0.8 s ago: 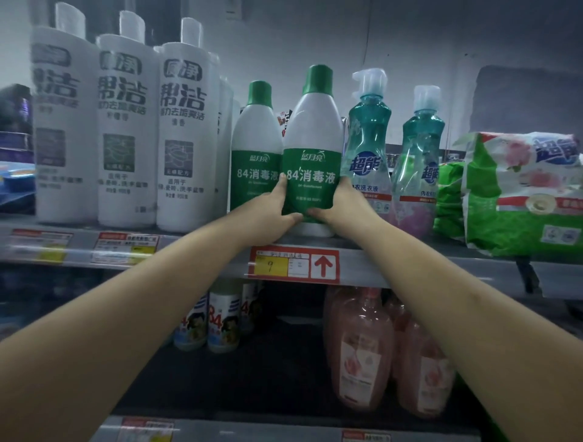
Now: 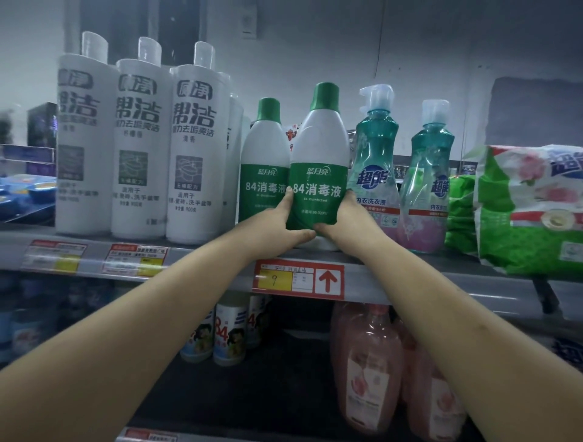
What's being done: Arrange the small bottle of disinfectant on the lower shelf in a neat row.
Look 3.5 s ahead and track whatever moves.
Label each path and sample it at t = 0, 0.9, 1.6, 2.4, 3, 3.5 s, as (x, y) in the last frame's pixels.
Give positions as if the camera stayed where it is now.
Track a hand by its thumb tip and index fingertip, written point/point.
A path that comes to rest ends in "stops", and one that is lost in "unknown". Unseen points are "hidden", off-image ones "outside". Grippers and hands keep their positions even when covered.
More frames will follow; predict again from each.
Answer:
large white disinfectant bottle with green label: (319, 169) (319, 182) stops
small 84 disinfectant bottle: (201, 324) (201, 324) (201, 324) (196, 310) stops
small 84 disinfectant bottle: (230, 325) (230, 325) (230, 325) (230, 315) stops
left hand: (316, 229)/(291, 179) (282, 219)/(283, 183) (172, 369)/(179, 345) (205, 362)/(196, 319) (210, 363)/(190, 319) (204, 368)/(198, 322)
right hand: (309, 222)/(329, 196) (292, 220)/(312, 179) (233, 368)/(239, 355) (213, 385)/(219, 365) (220, 378)/(221, 361) (217, 381)/(221, 350)

